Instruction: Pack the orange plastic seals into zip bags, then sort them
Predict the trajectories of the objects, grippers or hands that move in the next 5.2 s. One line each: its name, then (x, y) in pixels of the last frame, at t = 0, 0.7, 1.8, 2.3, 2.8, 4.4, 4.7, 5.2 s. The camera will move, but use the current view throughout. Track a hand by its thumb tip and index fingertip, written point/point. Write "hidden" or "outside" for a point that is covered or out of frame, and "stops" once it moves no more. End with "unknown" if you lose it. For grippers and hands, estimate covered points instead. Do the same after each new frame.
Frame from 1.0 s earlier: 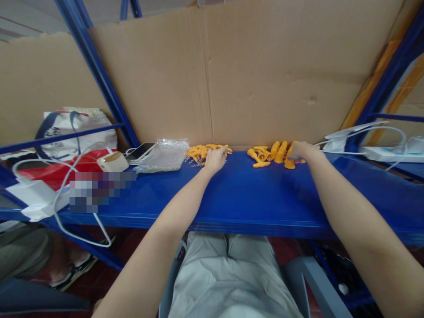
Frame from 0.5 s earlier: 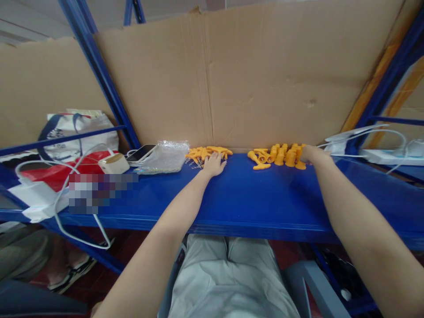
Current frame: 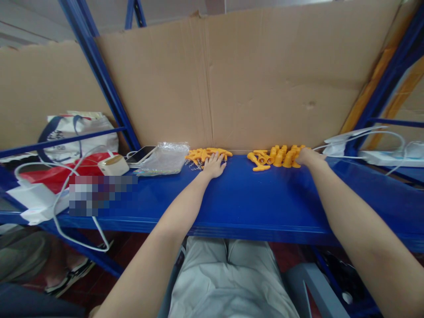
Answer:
orange plastic corkscrew sleeve: (266, 167) hidden (245, 166) (244, 157) (244, 159) (285, 165) (292, 165) hidden
orange T-handle with metal screw: (257, 169) (251, 170) (237, 167) (232, 165) (231, 165) (219, 150) stops
right hand: (297, 157)/(298, 152) (250, 164)/(251, 163) (244, 168)/(242, 166) (244, 154)/(240, 156) (245, 159)/(240, 158) (280, 159)/(282, 154) (282, 157)/(284, 154) unknown

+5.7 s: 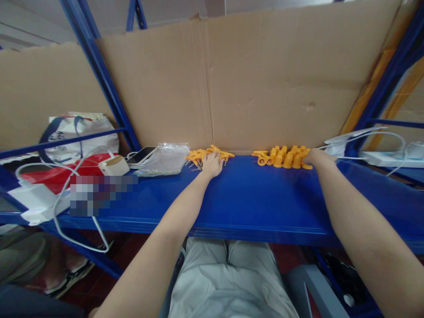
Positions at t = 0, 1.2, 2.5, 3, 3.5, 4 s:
orange plastic corkscrew sleeve: hidden (260, 157) (247, 158) (246, 157) (250, 160) (246, 160)
orange T-handle with metal screw: hidden (250, 157) (240, 159) (238, 160) (244, 160) (238, 160)
left hand: (222, 159)/(220, 153) (233, 161)/(237, 152) (239, 161)/(238, 163) stops

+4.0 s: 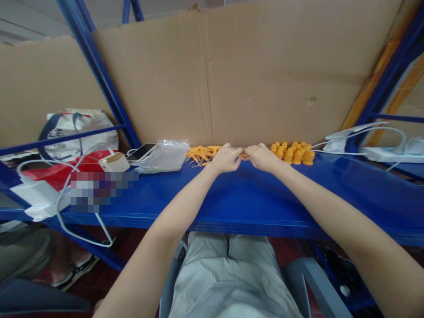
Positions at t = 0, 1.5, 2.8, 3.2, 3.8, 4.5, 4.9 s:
orange plastic corkscrew sleeve: (246, 155) (282, 161) hidden (284, 160) stops
orange T-handle with metal screw: (238, 156) (218, 153) hidden hidden hidden hidden hidden
orange plastic corkscrew sleeve: hidden (261, 157) (261, 157) (256, 161) (244, 160) (245, 156) (244, 162)
orange T-handle with metal screw: hidden (246, 155) (246, 155) (247, 157) (238, 159) (236, 157) (237, 162)
left hand: (240, 157)/(240, 158) (220, 153)/(222, 148) (225, 159)/(225, 153) (229, 159)/(232, 153) (238, 159)/(238, 162) (241, 159)/(240, 161) (240, 164)/(238, 166)
right hand: (245, 155)/(243, 156) (279, 153)/(279, 151) (267, 149)/(268, 147) (254, 162)/(256, 161) (243, 162)/(241, 159) (247, 156)/(244, 155) (244, 163)/(243, 162)

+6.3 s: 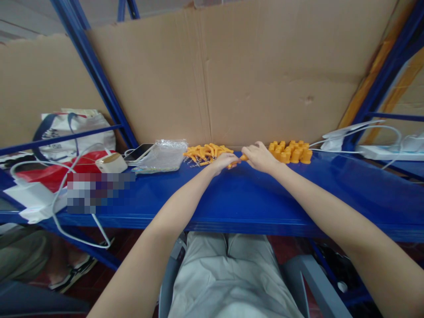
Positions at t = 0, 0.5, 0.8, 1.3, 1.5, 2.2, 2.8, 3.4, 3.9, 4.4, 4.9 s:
orange plastic corkscrew sleeve: (244, 157) (243, 156) (245, 153) (260, 158) stops
orange T-handle with metal screw: (231, 164) (230, 163) (230, 163) (222, 154) (222, 149) hidden hidden hidden hidden hidden hidden
left hand: (240, 161)/(238, 164) (240, 159)/(238, 162) (243, 156)/(238, 161) (227, 152)/(226, 154) (223, 151)/(225, 150) (224, 163)/(226, 154) (227, 163)/(229, 155) (183, 157)/(176, 146) (152, 165)/(141, 163) (208, 157)/(209, 147) unknown
right hand: (245, 157)/(242, 155) (245, 154)/(241, 154) (248, 152)/(244, 150) (256, 155)/(259, 154) (260, 156)/(263, 154) (265, 155)/(265, 153) (264, 157)/(264, 154) (265, 158)/(266, 154) (264, 157)/(266, 156) (257, 157)/(260, 149) (259, 143)/(260, 139)

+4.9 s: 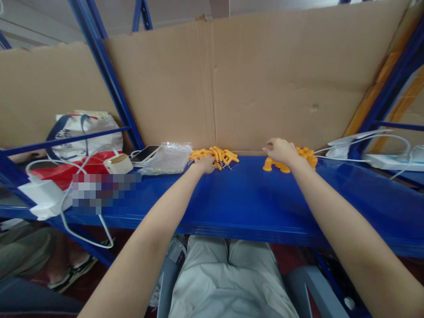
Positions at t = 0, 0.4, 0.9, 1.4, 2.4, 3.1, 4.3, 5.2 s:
orange plastic corkscrew sleeve: (268, 164) (268, 164) (268, 164) (267, 165) (255, 163) (250, 167) (248, 164) (249, 162)
orange T-handle with metal screw: hidden hidden (232, 159) (227, 168) (231, 162) (225, 165) (230, 164) (229, 163)
right hand: (263, 149)/(264, 145) (267, 152)/(266, 152) (273, 155)/(273, 156) (265, 160)/(270, 161) (258, 166)/(255, 161) (254, 170)/(250, 166) (249, 167)/(244, 161) (248, 166)/(245, 160)

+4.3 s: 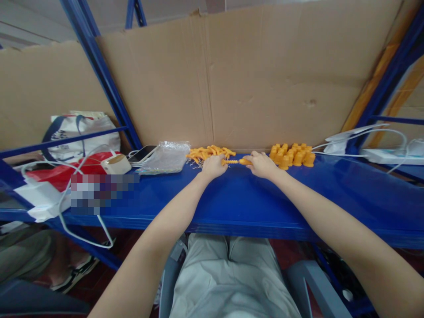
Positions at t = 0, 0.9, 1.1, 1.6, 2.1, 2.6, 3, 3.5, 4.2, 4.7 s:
right hand: (247, 164)/(242, 159) (246, 163)/(243, 157) (245, 162)/(241, 158) (246, 162)/(244, 155) (245, 154)/(244, 159) (245, 158)/(247, 159) (246, 158)/(247, 158) (245, 154)/(247, 161) (247, 148)/(248, 164) (244, 152)/(248, 163)

